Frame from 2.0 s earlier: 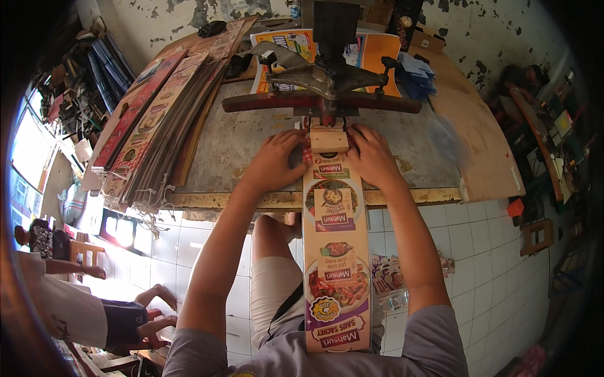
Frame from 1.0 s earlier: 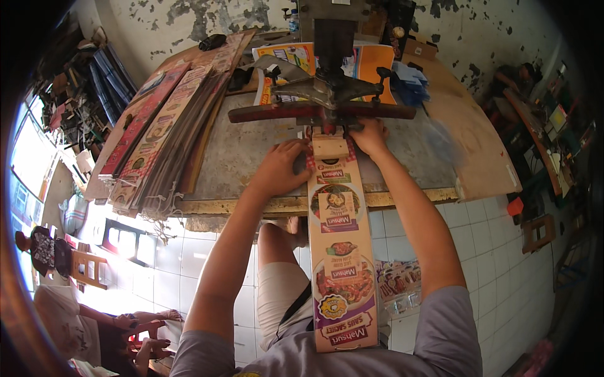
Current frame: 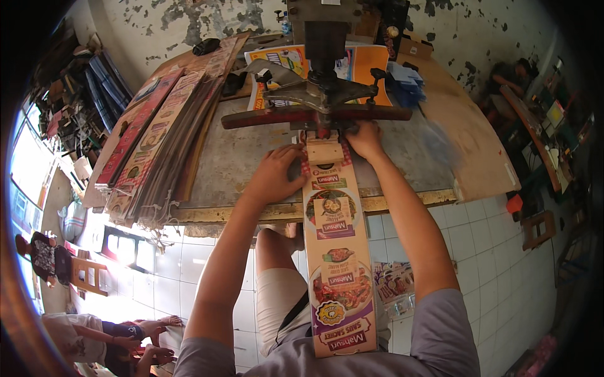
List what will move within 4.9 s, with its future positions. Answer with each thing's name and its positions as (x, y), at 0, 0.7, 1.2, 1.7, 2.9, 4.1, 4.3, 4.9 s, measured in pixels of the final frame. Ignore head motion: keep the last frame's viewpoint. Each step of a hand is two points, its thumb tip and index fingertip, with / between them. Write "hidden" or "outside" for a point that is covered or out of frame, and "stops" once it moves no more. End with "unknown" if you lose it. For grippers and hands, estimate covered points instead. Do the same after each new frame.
small wooden jig block: (325, 152) (325, 152) (325, 152) (325, 152) (428, 172) (464, 173) stops
left hand: (305, 175)/(302, 155) (305, 175)/(301, 155) (307, 176)/(300, 149) (306, 175)/(301, 150) (265, 238)/(253, 218) (268, 228)/(250, 219) stops
right hand: (344, 132)/(348, 120) (341, 136)/(349, 130) (347, 137)/(355, 125) (352, 142)/(356, 135) (426, 199)/(436, 189) (413, 210)/(416, 192) (412, 211)/(415, 193) unknown

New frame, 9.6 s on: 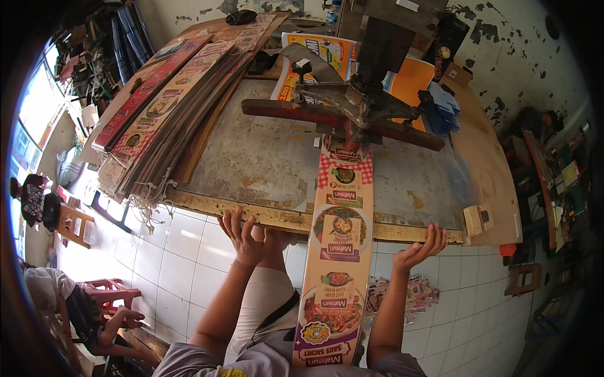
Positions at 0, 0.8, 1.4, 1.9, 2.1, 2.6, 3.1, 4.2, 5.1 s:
long printed Mahsuri cardboard strip: (340, 251) (340, 251) (340, 251) (340, 251) (340, 251) (340, 251) (340, 251) (340, 251) (358, 192)
left hand: (268, 226)/(250, 216) (267, 226)/(251, 216) (267, 226)/(250, 216) (269, 225)/(252, 215) (269, 225)/(253, 214) (268, 224)/(254, 208) (267, 227)/(255, 207) (270, 233)/(254, 217) (303, 220)/(305, 203)
right hand: (419, 244)/(430, 224) (419, 244)/(430, 224) (419, 244)/(431, 224) (420, 243)/(432, 223) (420, 242)/(431, 223) (418, 239)/(432, 221) (414, 236)/(430, 220) (413, 248)/(426, 231) (382, 212)/(384, 192)

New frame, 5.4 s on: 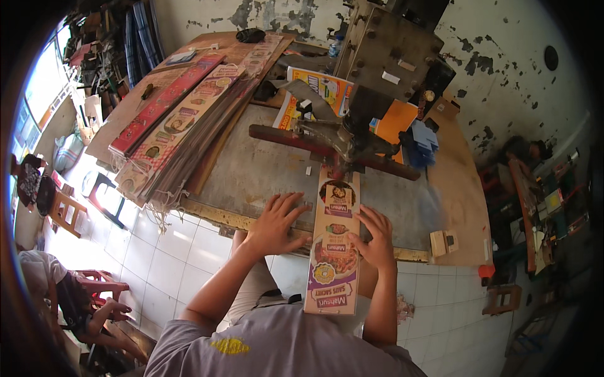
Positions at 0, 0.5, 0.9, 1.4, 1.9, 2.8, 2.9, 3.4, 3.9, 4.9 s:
long printed Mahsuri cardboard strip: (338, 213) (325, 218) (326, 223) stops
left hand: (308, 237)/(308, 204) (308, 242)/(310, 204) (307, 246)/(310, 217) (305, 248)/(309, 220) (304, 249)/(308, 221) (296, 232)/(301, 208) (295, 226)/(298, 203) (300, 222)/(296, 195) (303, 226)/(300, 199) (304, 238)/(308, 209)
right hand: (350, 234)/(356, 215) (346, 243)/(350, 222) (346, 241)/(353, 216) (344, 243)/(352, 217) (344, 244)/(351, 219) (341, 236)/(349, 217) stops

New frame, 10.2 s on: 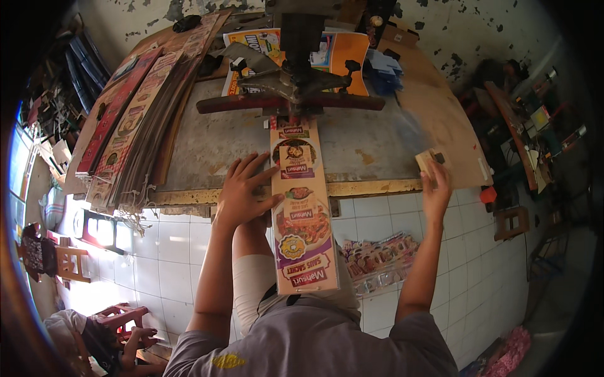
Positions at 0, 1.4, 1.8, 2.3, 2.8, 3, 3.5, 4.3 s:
small wooden jig block: (432, 162) (370, 164) stops
clear plastic sleeve: hidden hidden hidden (409, 133) (435, 146) (406, 171) (302, 231) (307, 219)
right hand: (423, 173)/(428, 160) (406, 148)/(413, 141) (407, 147)/(411, 140) (424, 141)/(423, 138) (453, 165)/(443, 150) (424, 197)/(407, 178) (341, 235)/(316, 225) (316, 252)/(317, 239)

